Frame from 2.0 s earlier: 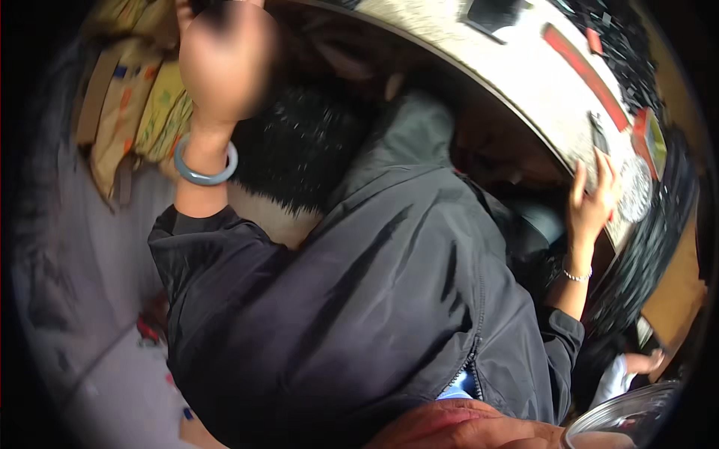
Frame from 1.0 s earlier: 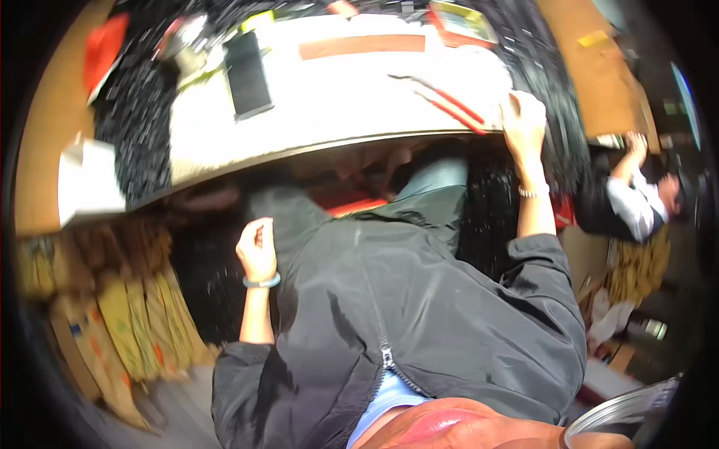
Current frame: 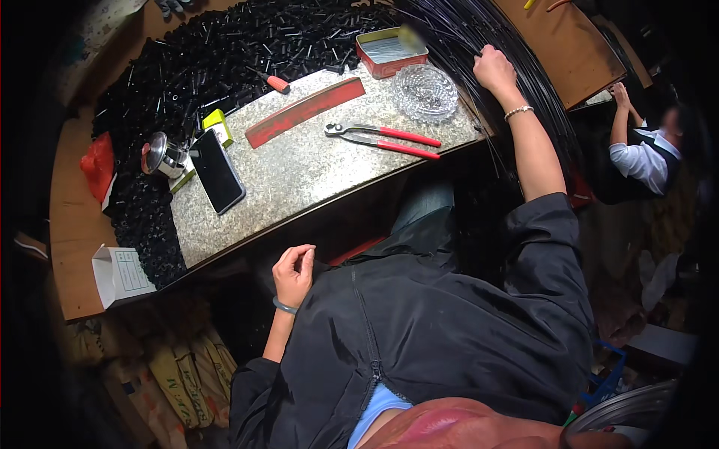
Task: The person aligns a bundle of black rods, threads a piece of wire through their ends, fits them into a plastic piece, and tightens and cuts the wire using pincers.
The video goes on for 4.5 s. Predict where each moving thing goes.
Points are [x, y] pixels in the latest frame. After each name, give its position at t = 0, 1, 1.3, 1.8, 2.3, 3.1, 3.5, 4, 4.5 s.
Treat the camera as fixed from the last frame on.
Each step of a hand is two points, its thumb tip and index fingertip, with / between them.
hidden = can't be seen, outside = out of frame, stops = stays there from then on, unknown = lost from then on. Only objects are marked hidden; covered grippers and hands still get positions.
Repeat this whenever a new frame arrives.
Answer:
bundle of black rods: [477, 54] [519, 21] [516, 12] outside outside [300, 44] [288, 76] [276, 114] [290, 123]
left hand: [310, 250]/[310, 247] [204, 252]/[225, 237] [413, 211]/[419, 184] [500, 173]/[527, 153] [494, 163]/[522, 124] [330, 40]/[274, 1] [285, 70]/[290, 61] [275, 96]/[262, 56] [286, 110]/[293, 85]
right hand: [476, 56]/[487, 54] [541, 39]/[554, 51] [534, 34]/[552, 43] [550, 12]/[570, 18] [554, 16]/[560, 26] [413, 111]/[396, 70] [427, 157]/[414, 151] [407, 183]/[385, 166] [393, 159]/[381, 161]

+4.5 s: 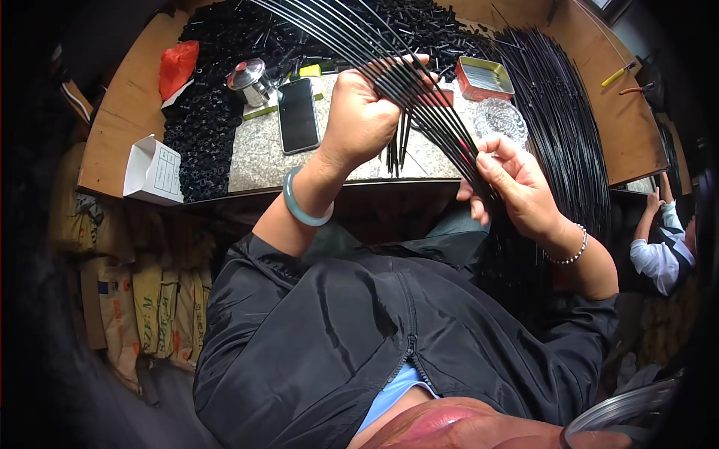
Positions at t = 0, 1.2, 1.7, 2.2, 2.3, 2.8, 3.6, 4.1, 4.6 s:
bundle of black rods: [416, 95] [442, 100] [405, 135] [399, 159] [396, 156] [398, 180] [402, 189] stops
left hand: [416, 84]/[429, 69] [442, 124]/[447, 113] [372, 77]/[380, 55] [416, 178]/[427, 165] [408, 189]/[430, 175] [404, 193]/[438, 183] [406, 188]/[442, 183] stops
right hand: [484, 156]/[471, 156] [502, 190]/[481, 208] [431, 194]/[426, 197] [414, 201]/[416, 193] [425, 203]/[428, 194] [476, 90]/[482, 87] [459, 61]/[461, 61] [411, 85]/[412, 83] [411, 85]/[412, 83]

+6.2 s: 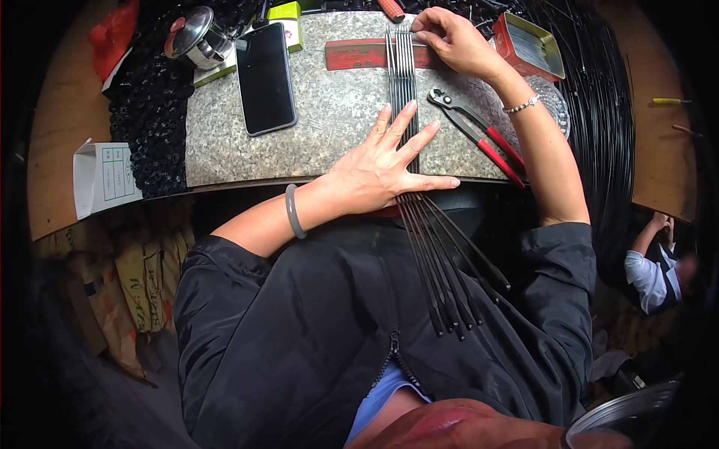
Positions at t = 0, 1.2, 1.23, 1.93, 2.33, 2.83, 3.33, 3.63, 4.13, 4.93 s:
bundle of black rods: [409, 180] [408, 179] [408, 179] [407, 179] [395, 153] [399, 152] [407, 179] stops
short metal wire: hidden hidden hidden hidden hidden hidden [435, 44] [428, 40] [424, 41] [409, 31]
right hand: [418, 32]/[419, 26] [423, 30]/[411, 20] [424, 30]/[410, 19] [420, 27]/[406, 19] [485, 12]/[489, 8] [518, 34]/[514, 30] [435, 23]/[444, 29] [429, 25]/[438, 32] [429, 26]/[439, 34] [416, 23]/[431, 39]

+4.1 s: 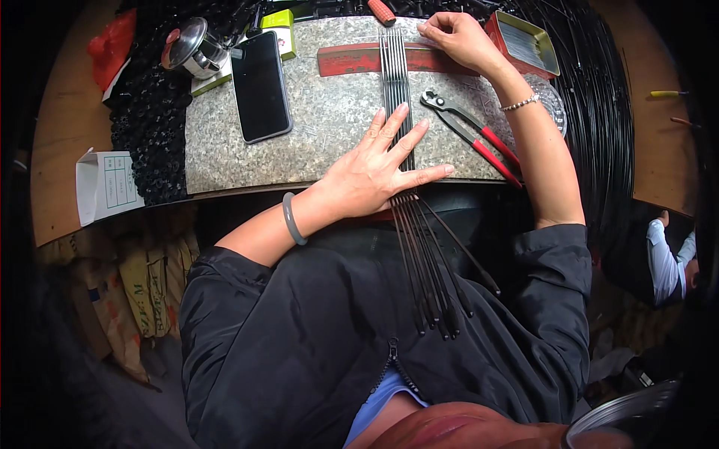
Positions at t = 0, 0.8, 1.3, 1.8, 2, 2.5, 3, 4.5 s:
bundle of black rods: [402, 182] [404, 181] [403, 182] [384, 153] [402, 166] [439, 209] [426, 219] [423, 234]
short metal wire: [416, 43] [399, 34] [394, 36] hidden hidden hidden hidden hidden
short metal wire: hidden hidden hidden hidden hidden [515, 12] [509, 256] [450, 280]
left hand: [412, 188]/[452, 169] [406, 184]/[451, 167] [407, 189]/[451, 168] [392, 185]/[424, 154] [400, 186]/[430, 146] [423, 179]/[440, 129] [459, 229]/[476, 209] [459, 278]/[479, 234]
right hand: [419, 28]/[430, 35] [405, 25]/[421, 41] [387, 23]/[395, 33] [494, 38]/[493, 36] [502, 35]/[502, 28] [525, 24]/[517, 16] [525, 259]/[535, 262] [478, 282]/[483, 282]

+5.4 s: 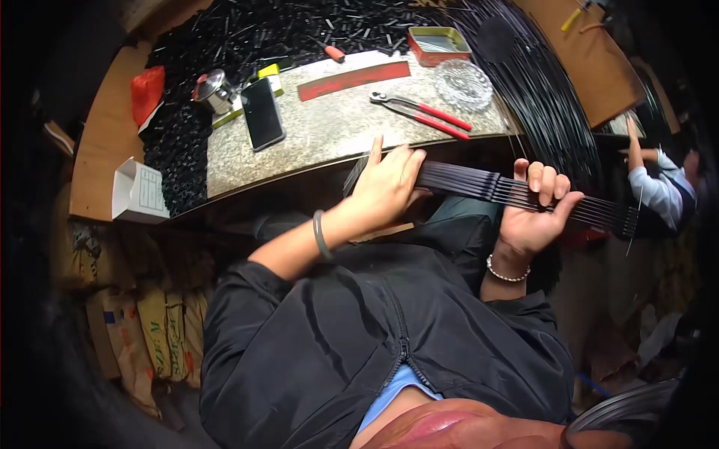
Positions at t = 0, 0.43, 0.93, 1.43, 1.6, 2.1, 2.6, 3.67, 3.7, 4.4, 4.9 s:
bundle of black rods: [492, 187] [370, 169] [380, 171] [393, 252] [389, 245] [391, 230] [394, 229] [391, 254] stops
short metal wire: hidden hidden hidden [422, 151] [414, 150] [420, 145] [427, 146] [406, 158] [406, 159] [399, 161] [399, 161]
short metal wire: [635, 222] [573, 193] [479, 163] [391, 145] [385, 152] hidden hidden [388, 152] [387, 154] [388, 154] [396, 152]
small black plastic tube: hidden hidden hidden hidden hidden hidden [375, 45] [329, 133] [332, 135] [348, 164] [331, 168]
larger black plastic runner: hidden hidden hidden hidden hidden hidden [368, 44] [319, 140] [321, 143] [338, 171] [321, 172]
left hand: [419, 190]/[416, 154] [356, 175]/[362, 169] [376, 83]/[358, 36] [387, 136]/[402, 111] [313, 72]/[312, 63] [300, 46]/[293, 39] [377, 52]/[377, 47] [337, 140]/[345, 137] [340, 144]/[348, 143] [359, 166]/[363, 161] [341, 159]/[357, 155]
right hand: [582, 195]/[553, 195] [365, 184]/[358, 152] [363, 191]/[356, 194] [387, 164]/[377, 172] [392, 157]/[374, 176] [397, 150]/[378, 169] [402, 151]/[382, 168] [388, 178]/[382, 182] [387, 178]/[382, 182] [381, 183]/[371, 181] [388, 182]/[374, 182]

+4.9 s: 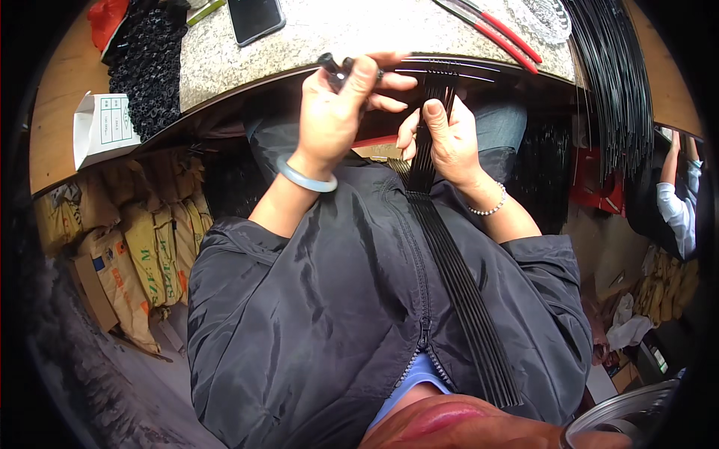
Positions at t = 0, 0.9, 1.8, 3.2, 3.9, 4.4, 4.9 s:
short metal wire: [452, 74] [448, 73] [450, 71] [440, 69] [436, 68] [441, 64] [444, 66]
short metal wire: [449, 61] [440, 61] [445, 62] [432, 64] [413, 67] stops
small black plastic tube: [349, 68] [401, 42] [420, 51] [420, 53] [412, 55] hidden hidden
larger black plastic runner: [334, 73] [353, 48] [350, 63] [369, 55] [407, 18] [417, 22] [419, 20]
left hand: [367, 58]/[391, 53] [392, 39]/[409, 31] [402, 63]/[413, 54] [413, 74]/[418, 68] outside/[427, 0] [417, 16]/[429, 18] [420, 23]/[439, 20]
right hand: [432, 100]/[408, 94] [430, 99]/[401, 88] [430, 98]/[406, 95] [448, 88]/[395, 119] [434, 85]/[404, 134] [440, 83]/[405, 128] [444, 83]/[409, 128]

